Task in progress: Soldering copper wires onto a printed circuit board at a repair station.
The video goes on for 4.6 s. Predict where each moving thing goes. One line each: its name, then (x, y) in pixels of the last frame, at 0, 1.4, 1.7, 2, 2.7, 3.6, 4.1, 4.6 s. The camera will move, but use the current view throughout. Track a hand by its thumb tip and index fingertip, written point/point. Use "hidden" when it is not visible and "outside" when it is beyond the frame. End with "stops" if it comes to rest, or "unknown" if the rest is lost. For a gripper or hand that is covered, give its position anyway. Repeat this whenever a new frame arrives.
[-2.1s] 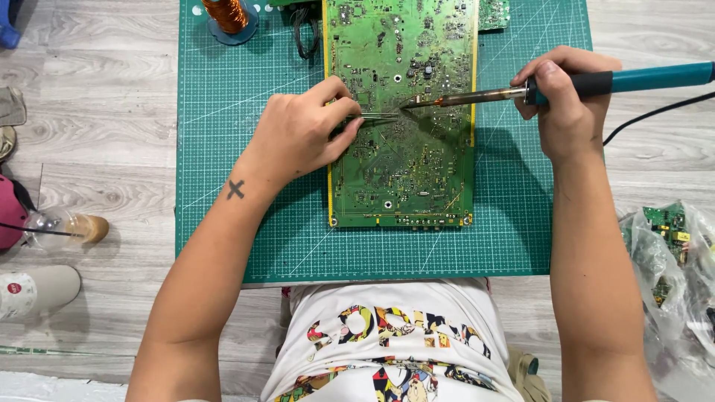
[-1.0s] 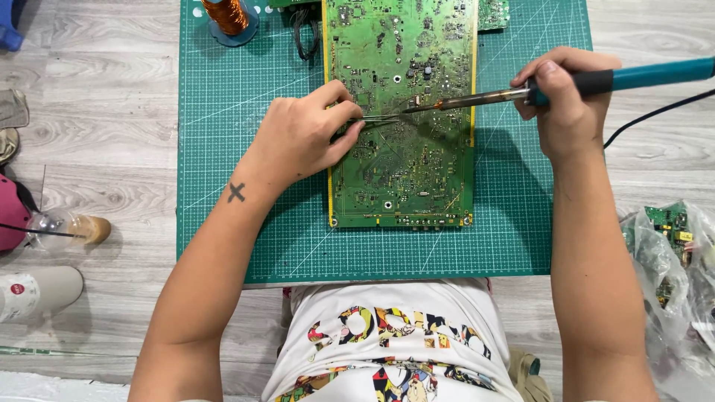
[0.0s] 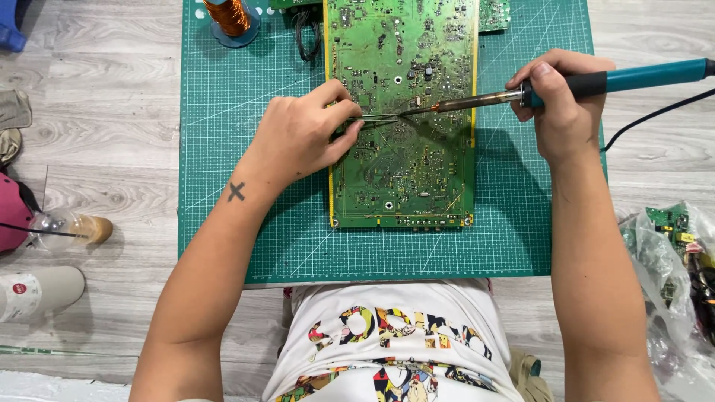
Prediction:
teal-handled soldering iron: (550, 89) (583, 61) (581, 62) (580, 62) (572, 68) (563, 68) (559, 76) (558, 78)
metal tweezers: (368, 117) (390, 81) (393, 77) (395, 74) (388, 76) (380, 74) (380, 79) (372, 82)
left hand: (354, 117)/(349, 116) (376, 84)/(367, 85) (377, 82)/(363, 98) (378, 83)/(367, 104) (373, 78)/(375, 103) (366, 76)/(368, 99) (365, 88)/(356, 106) (365, 85)/(348, 101)
right hand: (538, 70)/(514, 83) (596, 35)/(569, 47) (592, 33)/(565, 46) (590, 33)/(557, 52) (575, 37)/(546, 57) (568, 39)/(537, 57) (555, 49)/(528, 68) (553, 51)/(526, 67)

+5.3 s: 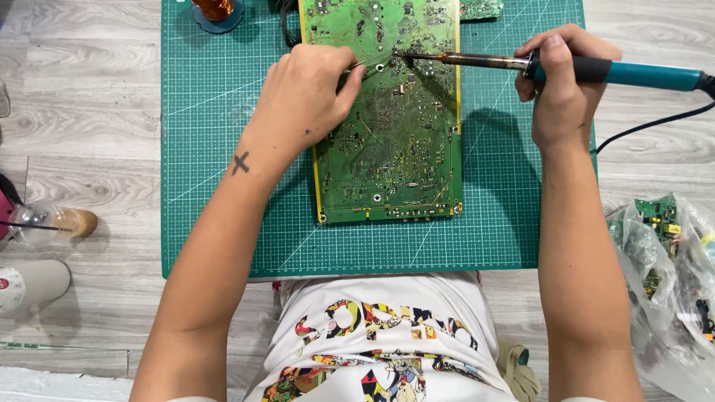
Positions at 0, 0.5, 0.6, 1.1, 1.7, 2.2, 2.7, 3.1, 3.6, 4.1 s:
metal tweezers: (357, 65) (376, 73) (383, 69) (359, 79) (347, 61) (375, 81) (344, 74) (362, 119) (313, 101) (320, 119)
left hand: (353, 67)/(336, 81) (362, 75)/(347, 89) (368, 72)/(355, 86) (345, 82)/(340, 93) (328, 68)/(321, 80) (361, 84)/(350, 94) (331, 80)/(334, 93) (345, 124)/(352, 139) (299, 101)/(307, 113) (302, 123)/(309, 134)

